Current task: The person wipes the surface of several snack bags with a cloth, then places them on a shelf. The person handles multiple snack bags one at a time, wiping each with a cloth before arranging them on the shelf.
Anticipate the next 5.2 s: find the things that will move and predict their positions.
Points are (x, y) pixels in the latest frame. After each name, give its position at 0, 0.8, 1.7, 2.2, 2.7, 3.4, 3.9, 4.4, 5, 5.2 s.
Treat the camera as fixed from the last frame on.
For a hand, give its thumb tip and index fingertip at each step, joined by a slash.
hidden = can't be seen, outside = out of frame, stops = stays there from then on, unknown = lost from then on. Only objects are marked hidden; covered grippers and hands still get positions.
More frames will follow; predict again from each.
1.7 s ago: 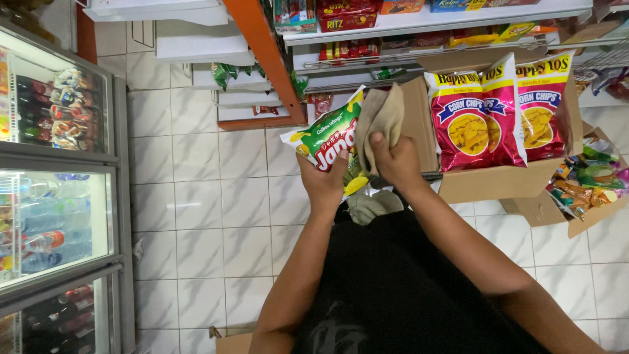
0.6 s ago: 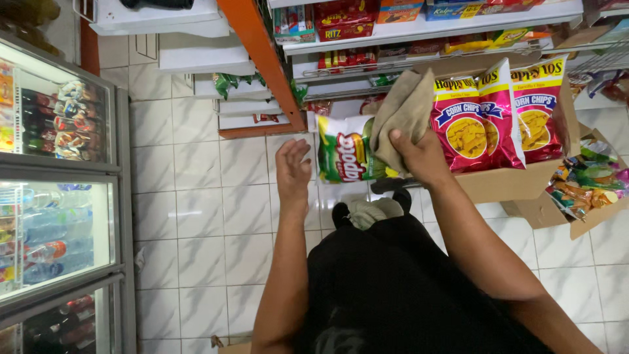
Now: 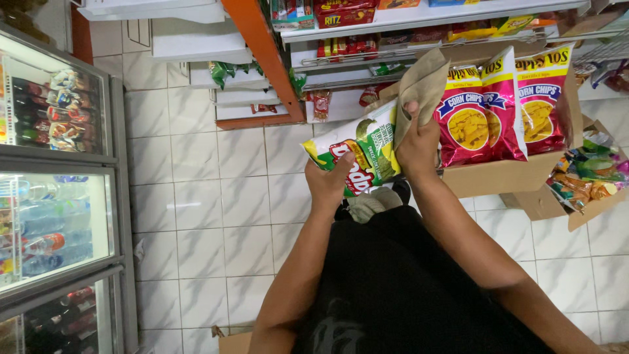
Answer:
green and white Japota chip bag: (358, 150) (340, 145) (342, 141) (352, 138) (326, 126) (343, 160) (336, 149) (345, 141) (364, 138) (329, 137)
beige cloth: (421, 93) (427, 99) (403, 106) (443, 94) (383, 123) (388, 124) (369, 137) (384, 120) (412, 114) (402, 119)
left hand: (350, 154)/(342, 143) (320, 150)/(316, 141) (331, 153)/(325, 144) (326, 154)/(318, 138) (303, 151)/(305, 135) (337, 173)/(321, 139) (358, 164)/(335, 144) (361, 161)/(337, 141) (364, 163)/(339, 144) (329, 151)/(307, 139)
right hand: (413, 104)/(399, 111) (441, 98)/(423, 95) (389, 121)/(393, 116) (467, 90)/(448, 83) (375, 133)/(358, 132) (383, 132)/(375, 132) (357, 146)/(396, 95) (386, 107)/(379, 102) (423, 75)/(385, 92) (431, 98)/(405, 90)

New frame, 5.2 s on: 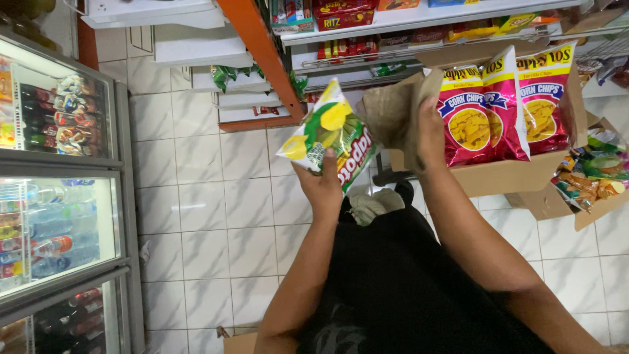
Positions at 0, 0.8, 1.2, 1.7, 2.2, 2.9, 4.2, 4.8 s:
green and white Japota chip bag: (329, 136) (323, 131) (321, 132) (340, 152) (308, 141) (357, 181) (485, 164) (504, 185)
beige cloth: (403, 116) (396, 109) (344, 150) (351, 111) (343, 132) (380, 120) (528, 109) (541, 130)
left hand: (329, 150)/(307, 139) (324, 146)/(302, 139) (351, 156)/(339, 139) (341, 155)/(330, 155) (309, 149)/(304, 143) (343, 144)/(368, 135) (479, 160)/(463, 146) (485, 158)/(482, 156)
right hand: (432, 94)/(406, 87) (421, 98)/(400, 98) (335, 152)/(341, 108) (359, 94)/(350, 99) (351, 127)/(349, 122) (396, 128)/(380, 122) (541, 103)/(506, 126) (557, 120)/(521, 135)

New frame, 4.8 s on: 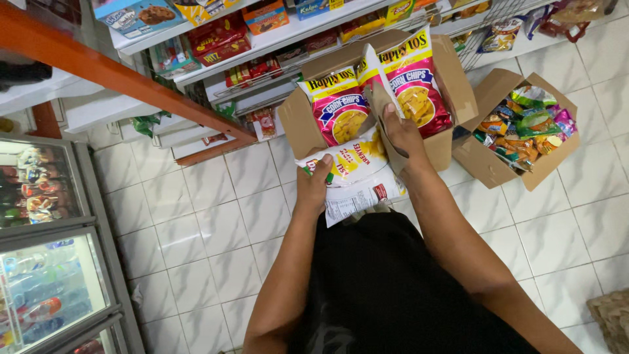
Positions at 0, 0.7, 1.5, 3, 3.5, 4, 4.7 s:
green and white Japota chip bag: (356, 177) (335, 159) (352, 164) (353, 168) (357, 158) (339, 161) (334, 143)
beige cloth: (385, 116) (421, 130) (397, 138) (380, 120) (397, 109) (364, 143) (396, 139)
left hand: (329, 156)/(334, 153) (308, 142)/(313, 139) (315, 145)/(330, 137) (345, 143)/(343, 141) (345, 141)/(342, 141) (328, 138)/(330, 138) (297, 140)/(306, 131)
right hand: (388, 105)/(376, 123) (442, 114)/(419, 114) (402, 125)/(383, 133) (367, 130)/(380, 112) (402, 104)/(381, 121) (365, 145)/(374, 126) (415, 126)/(402, 118)

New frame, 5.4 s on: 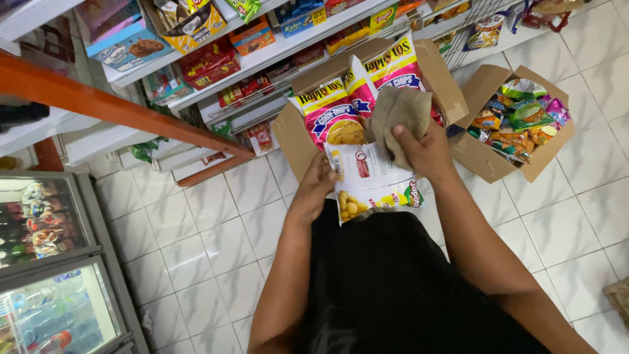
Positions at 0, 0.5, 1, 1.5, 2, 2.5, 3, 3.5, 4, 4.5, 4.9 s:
green and white Japota chip bag: (371, 181) (362, 170) (365, 174) (370, 161) (374, 163) (353, 162) (335, 154) (316, 141) (348, 151) (305, 137) (319, 194)
beige cloth: (401, 120) (428, 123) (407, 124) (410, 105) (424, 118) (410, 131) (423, 123) (338, 167) (398, 100) (329, 188) (305, 171)
left hand: (337, 172)/(336, 150) (340, 177)/(342, 158) (351, 176)/(351, 154) (370, 182)/(364, 163) (356, 176)/(355, 159) (332, 176)/(330, 156) (313, 174)/(313, 160) (313, 169)/(319, 154) (341, 178)/(347, 164) (300, 169)/(304, 155) (322, 211)/(317, 193)
right hand: (399, 129)/(401, 115) (447, 116)/(433, 108) (407, 125)/(403, 135) (402, 106)/(407, 124) (424, 99)/(415, 96) (415, 132)/(408, 141) (438, 115)/(427, 109) (336, 197)/(354, 153) (396, 108)/(385, 101) (322, 206)/(332, 166) (299, 182)/(299, 144)

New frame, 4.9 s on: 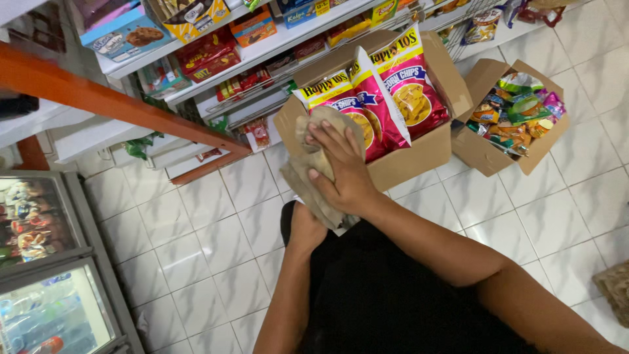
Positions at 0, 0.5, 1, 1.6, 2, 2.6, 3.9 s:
green and white Japota chip bag: (329, 187) (284, 170) (261, 172) (235, 197) (257, 190) (384, 209) (608, 190)
beige cloth: (319, 162) (369, 137) (322, 127) stops
green and white checkered cloth: (395, 204) (395, 204) (395, 204) (395, 204) (325, 224) (407, 244) (599, 191)
left hand: (334, 204)/(328, 186) (275, 192)/(275, 180) (270, 202)/(245, 170) (217, 207)/(218, 191) (251, 199)/(243, 179) (380, 222)/(376, 193) (601, 199)/(600, 168)
right hand: (313, 174)/(311, 134) (375, 131)/(382, 113) (292, 165)/(298, 141) (265, 181)/(264, 170) (302, 256)/(315, 244) (440, 262)/(434, 261) (628, 189)/(614, 185)

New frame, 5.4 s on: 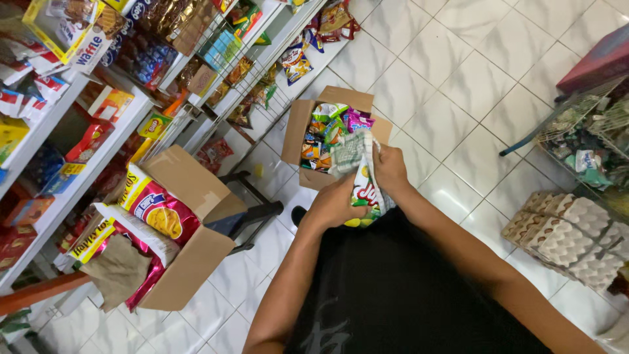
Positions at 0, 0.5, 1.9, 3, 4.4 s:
green and white Japota chip bag: (365, 189) (371, 188) hidden (329, 169) (327, 155)
green and white checkered cloth: (351, 155) (392, 149) (368, 147) (373, 165) (369, 160)
left hand: (365, 212)/(362, 174) (364, 209)/(357, 166) (367, 199)/(356, 164) (334, 179)/(317, 160) (341, 179)/(324, 157)
right hand: (369, 144)/(369, 152) (383, 146)/(378, 142) (354, 180)/(351, 168) (362, 164)/(359, 147) (356, 162)/(353, 155)

